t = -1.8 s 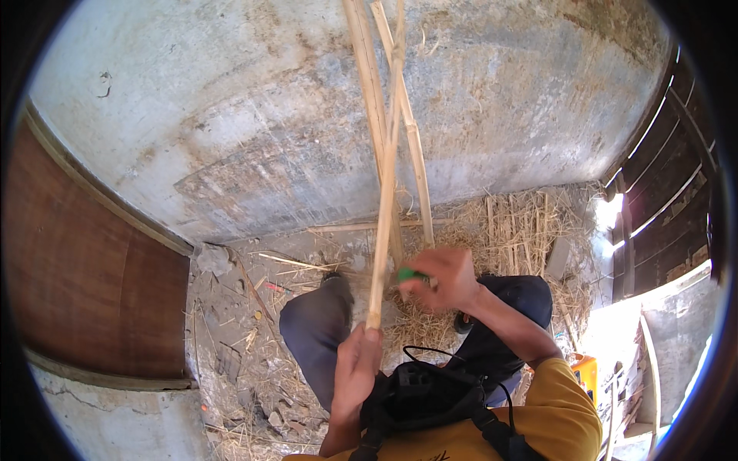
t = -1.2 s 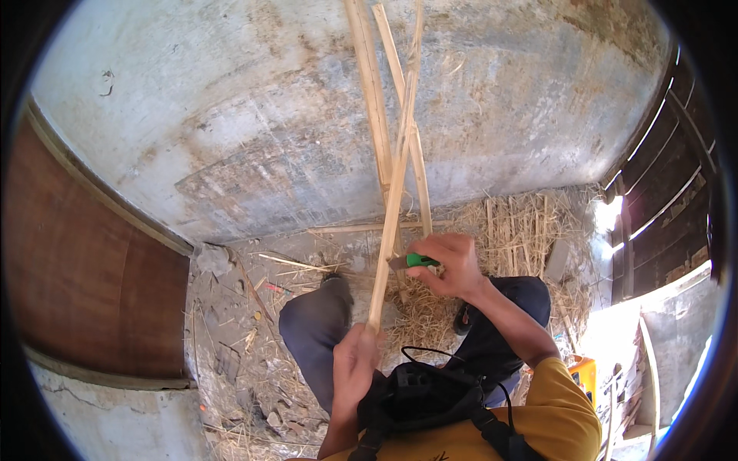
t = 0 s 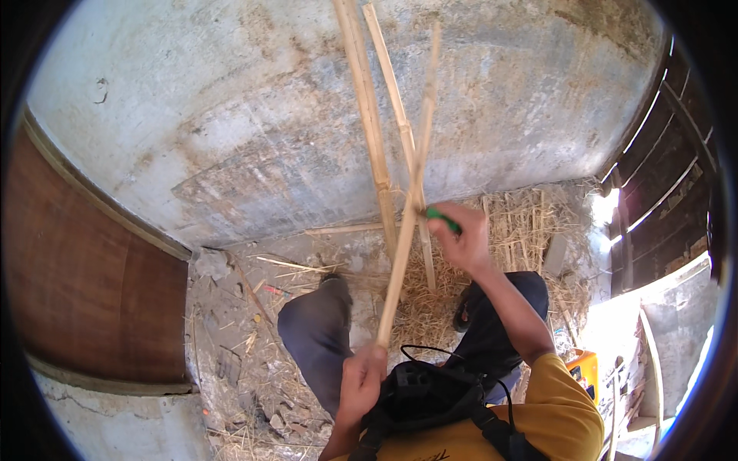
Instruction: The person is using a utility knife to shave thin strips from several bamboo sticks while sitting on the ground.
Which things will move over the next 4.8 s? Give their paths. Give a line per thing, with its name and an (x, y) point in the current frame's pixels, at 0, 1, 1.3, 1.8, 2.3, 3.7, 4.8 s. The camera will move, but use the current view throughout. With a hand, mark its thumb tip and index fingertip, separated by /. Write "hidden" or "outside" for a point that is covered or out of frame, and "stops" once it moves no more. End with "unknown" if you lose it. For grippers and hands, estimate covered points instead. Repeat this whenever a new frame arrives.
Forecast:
thin bamboo strip: (412, 207) (417, 183) (399, 173) (395, 175) (398, 186) (412, 223) (430, 224)
green utility knife: (438, 217) (428, 248) (410, 279) (407, 278) (416, 259) (445, 185) (459, 194)
left hand: (380, 349)/(383, 366) (385, 319)/(391, 332) (376, 314)/(386, 327) (373, 318)/(382, 334) (373, 327)/(383, 347) (370, 352)/(372, 375) (380, 345)/(394, 353)
right hand: (424, 222)/(431, 213) (422, 260)/(416, 246) (400, 296)/(407, 270) (397, 290)/(406, 270) (404, 270)/(414, 251) (448, 170)/(437, 198) (438, 193)/(433, 199)

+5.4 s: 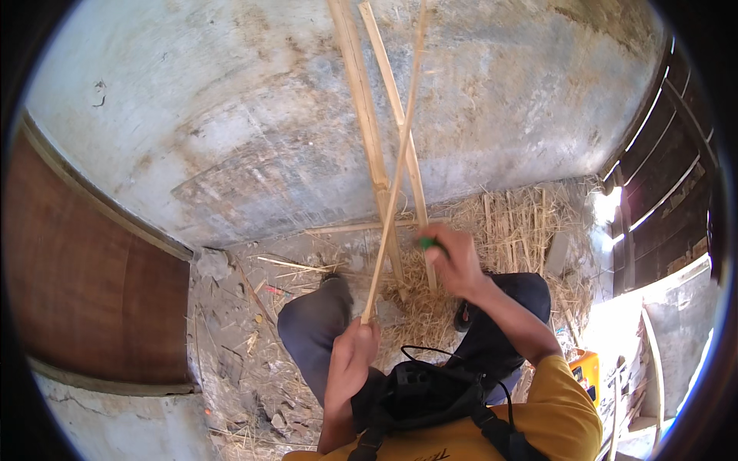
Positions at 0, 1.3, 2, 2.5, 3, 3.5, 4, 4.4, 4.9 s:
thin bamboo strip: (398, 179) (371, 176) (374, 177) (385, 192) (393, 188) (423, 182) (369, 170) (385, 170) (384, 167)
green utility knife: (429, 243) (389, 292) (396, 276) (410, 247) (435, 224) (440, 233) (408, 275) (399, 285) (397, 292)
left hand: (365, 327)/(378, 338) (370, 320)/(370, 323) (367, 325)/(369, 333) (376, 338)/(372, 342) (374, 340)/(373, 343) (387, 318)/(385, 312) (366, 313)/(378, 312) (373, 313)/(383, 312) (374, 311)/(380, 305)
right hand: (421, 254)/(416, 235) (387, 304)/(389, 282) (388, 288)/(398, 269) (411, 242)/(417, 231) (424, 223)/(403, 225) (409, 245)/(397, 240) (402, 285)/(402, 268) (392, 301)/(394, 276) (393, 301)/(393, 280)

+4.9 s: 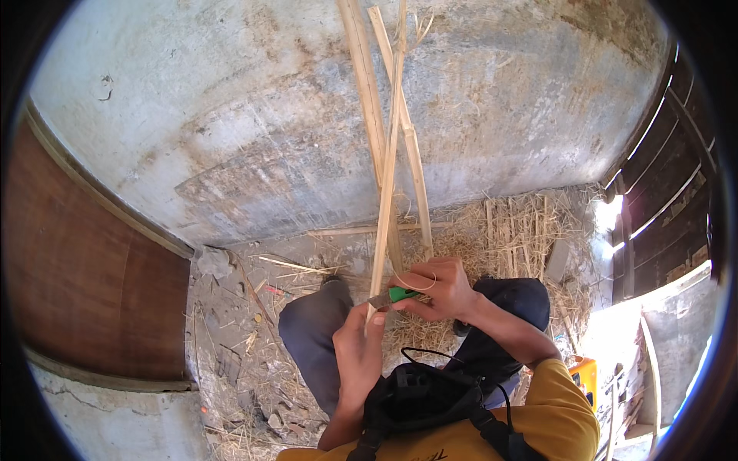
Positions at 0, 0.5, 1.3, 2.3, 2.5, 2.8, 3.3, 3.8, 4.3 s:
thin bamboo strip: (390, 171) (390, 173) (429, 216) (389, 182) (390, 175) (380, 175) (383, 182) (398, 200) (397, 203)
green utility knife: (399, 294) (403, 286) (462, 201) (399, 291) (399, 293) (395, 290) (399, 279) (422, 241) (424, 229)
left hand: (377, 312)/(382, 307) (379, 315)/(383, 317) (394, 348)/(393, 347) (367, 326)/(387, 335) (370, 325)/(383, 331) (370, 324)/(375, 325) (370, 325)/(371, 325) (377, 335)/(378, 340) (376, 339)/(377, 343)
right hand: (395, 303)/(395, 282) (396, 297)/(401, 274) (451, 202)/(455, 194) (392, 304)/(397, 285) (393, 304)/(398, 286) (391, 302)/(396, 283) (394, 288)/(400, 271) (414, 250)/(420, 233) (414, 239)/(421, 224)

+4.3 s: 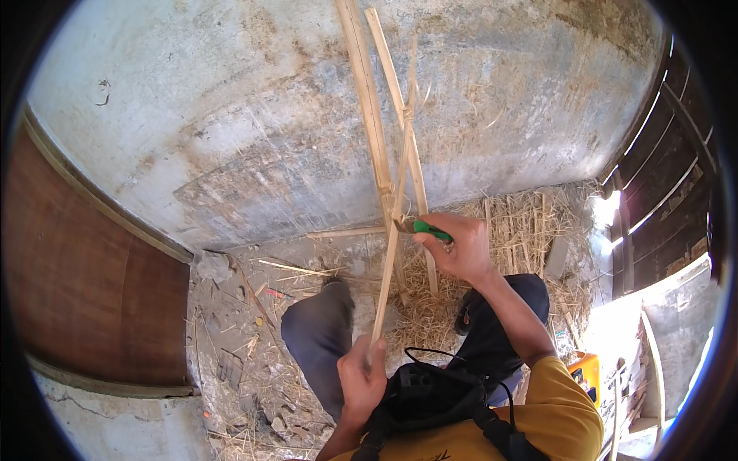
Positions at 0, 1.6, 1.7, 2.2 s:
thin bamboo strip: (398, 203) (398, 220) (396, 207) (385, 182)
green utility knife: (426, 228) (443, 218) (418, 256) (400, 289)
left hand: (380, 340)/(380, 343) (378, 344)/(377, 338) (378, 338)/(376, 330) (376, 327)/(372, 318)
right hand: (416, 238)/(422, 223) (434, 223)/(434, 221) (411, 268)/(415, 252) (395, 303)/(399, 283)

